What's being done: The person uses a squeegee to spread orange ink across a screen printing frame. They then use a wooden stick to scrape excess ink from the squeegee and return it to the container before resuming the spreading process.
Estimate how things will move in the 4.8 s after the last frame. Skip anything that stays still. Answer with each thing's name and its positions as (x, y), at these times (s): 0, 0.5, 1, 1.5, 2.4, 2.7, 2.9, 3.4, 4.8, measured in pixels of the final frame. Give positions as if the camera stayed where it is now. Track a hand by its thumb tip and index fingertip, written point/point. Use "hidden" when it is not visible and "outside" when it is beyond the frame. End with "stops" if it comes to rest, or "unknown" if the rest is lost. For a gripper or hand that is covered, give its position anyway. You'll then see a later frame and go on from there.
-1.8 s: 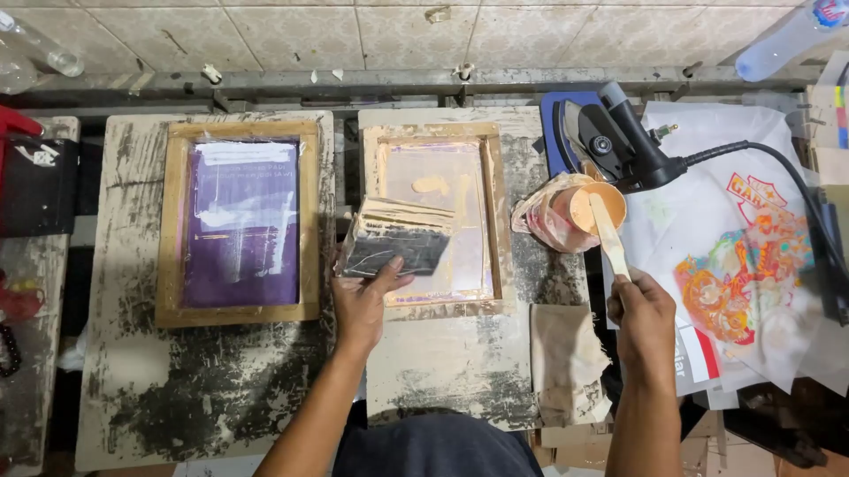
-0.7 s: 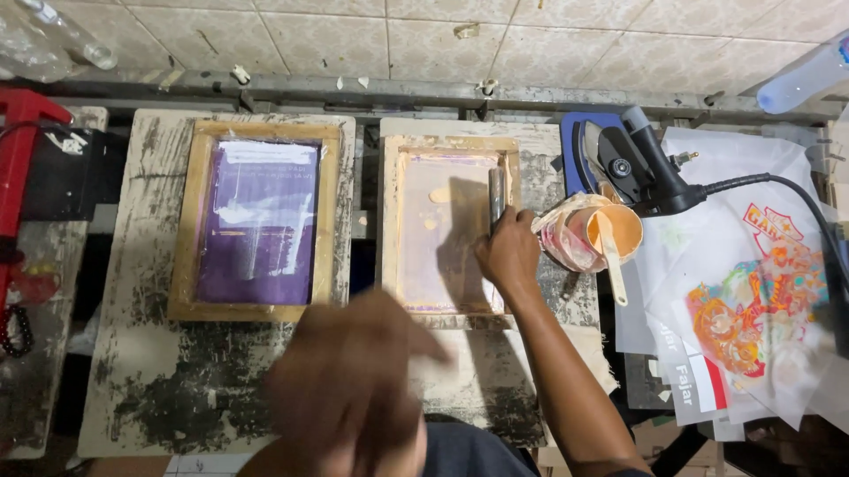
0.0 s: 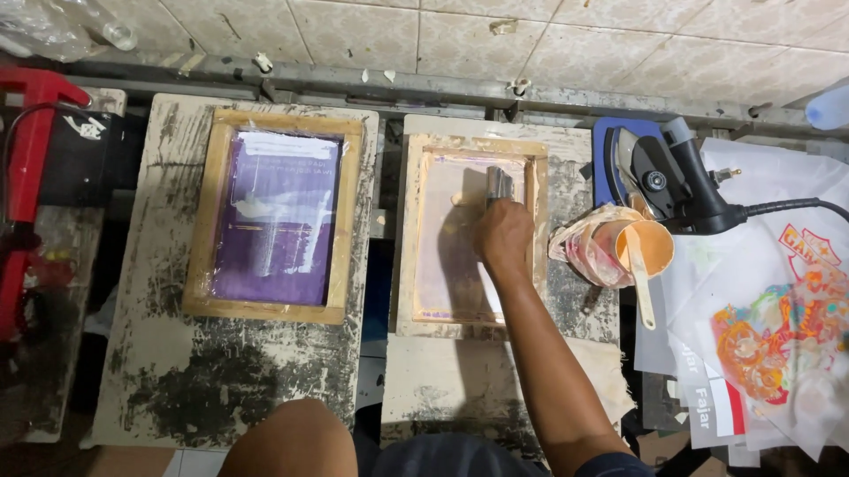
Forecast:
ink-stained squeegee: (499, 195) (456, 181) (455, 213) (463, 212) (465, 238) (460, 224) (472, 210) (465, 241) (459, 220)
right hand: (494, 218)/(495, 224) (461, 209)/(465, 206) (474, 225)/(463, 211) (484, 222)/(473, 209) (489, 246)/(481, 239) (478, 229)/(468, 217) (494, 223)/(484, 210) (490, 256)/(484, 247) (472, 224)/(465, 214)

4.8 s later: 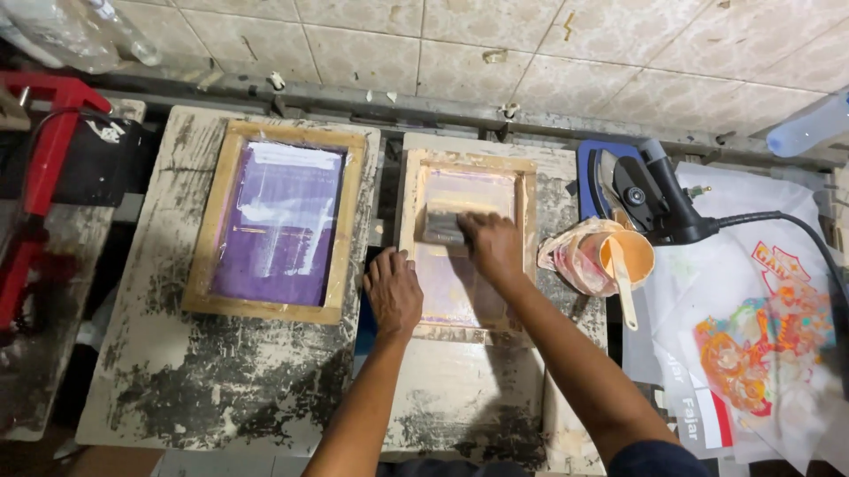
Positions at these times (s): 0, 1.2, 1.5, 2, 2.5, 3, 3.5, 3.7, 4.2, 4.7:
ink-stained squeegee: (451, 227) (451, 253) (455, 185) (463, 225) (466, 206) (460, 248) (454, 257) (461, 195) (463, 237) (464, 276)
right hand: (463, 231)/(457, 221) (472, 259)/(464, 250) (478, 199)/(473, 192) (481, 235)/(478, 230) (486, 220)/(481, 211) (486, 260)/(482, 255) (475, 258)/(470, 253) (480, 208)/(481, 206) (486, 255)/(486, 247) (476, 296)/(472, 280)

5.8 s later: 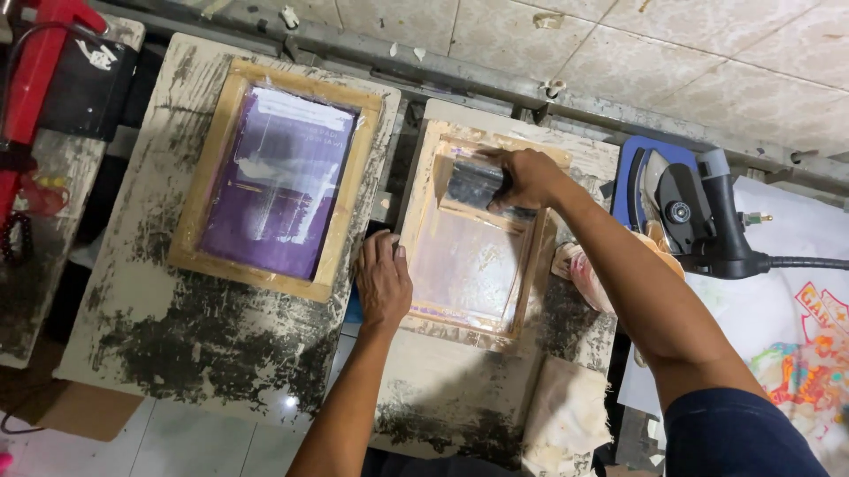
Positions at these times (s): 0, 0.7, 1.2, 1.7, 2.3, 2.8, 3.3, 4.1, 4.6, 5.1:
ink-stained squeegee: (486, 191) (489, 180) (462, 216) (472, 177) (464, 230) (474, 171) (476, 194) (461, 241) (462, 240) (470, 174)
right hand: (492, 209)/(498, 184) (504, 206)/(507, 185) (477, 224)/(470, 213) (494, 192)/(492, 187) (479, 234)/(474, 223) (496, 189)/(495, 184) (490, 214)/(488, 206) (489, 248)/(488, 245) (478, 247)/(472, 238) (491, 192)/(491, 187)

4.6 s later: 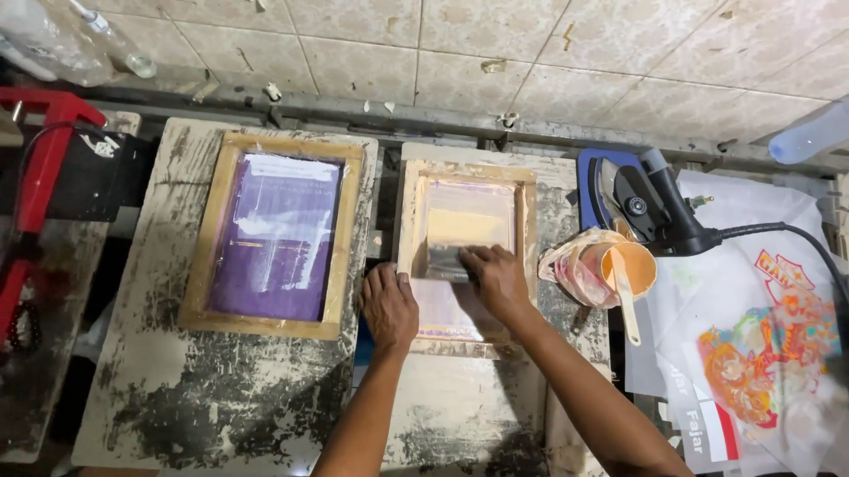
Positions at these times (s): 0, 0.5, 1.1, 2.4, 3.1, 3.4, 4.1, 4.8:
ink-stained squeegee: (455, 261) (452, 202) (464, 237) (463, 237) (450, 209) (452, 267) (463, 240) (460, 270)
right hand: (470, 265)/(463, 258) (473, 215)/(472, 210) (482, 249)/(477, 240) (485, 252)/(482, 247) (470, 220)/(469, 212) (475, 273)/(471, 269) (486, 251)/(481, 245) (487, 277)/(486, 274)

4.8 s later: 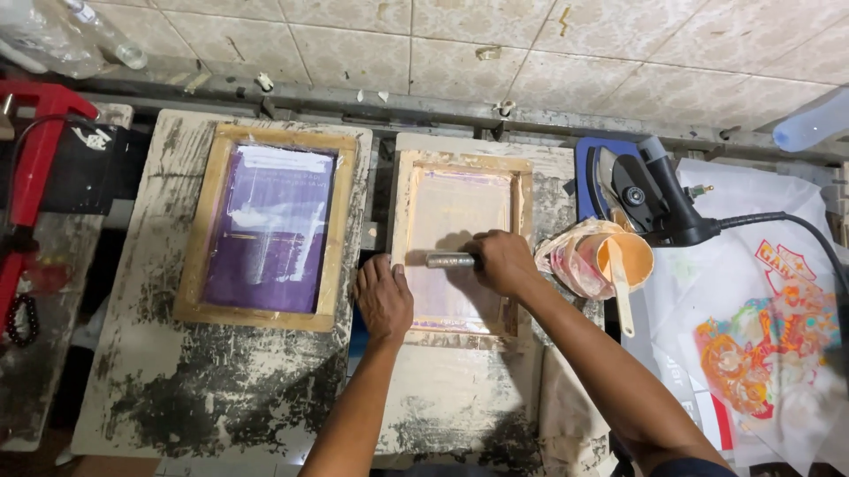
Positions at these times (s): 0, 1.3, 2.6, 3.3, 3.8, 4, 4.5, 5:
ink-stained squeegee: (455, 261) (444, 254) (460, 212) (462, 222) (455, 227) (446, 191) (450, 275) (453, 261)
right hand: (481, 268)/(480, 265) (469, 254)/(465, 251) (486, 226)/(481, 216) (480, 242)/(479, 235) (476, 240)/(474, 235) (469, 202)/(468, 197) (474, 279)/(470, 277) (475, 261)/(468, 256)

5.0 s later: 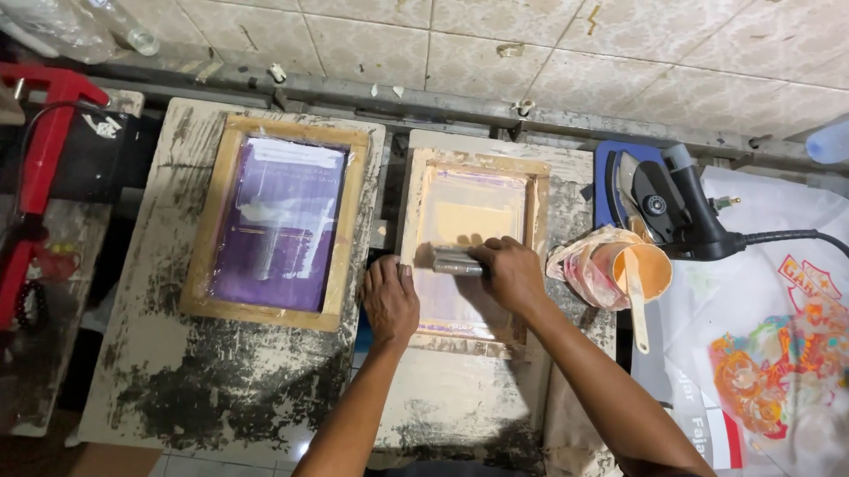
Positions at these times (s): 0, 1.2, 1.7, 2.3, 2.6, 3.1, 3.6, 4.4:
ink-stained squeegee: (462, 262) (457, 224) (468, 195) (465, 259) (459, 245) (463, 198) (462, 277) (471, 194)
right hand: (484, 263)/(478, 258) (478, 233)/(474, 228) (491, 218)/(491, 207) (492, 272)/(491, 265) (475, 250)/(472, 249) (486, 211)/(487, 201) (489, 286)/(486, 280) (493, 208)/(490, 199)

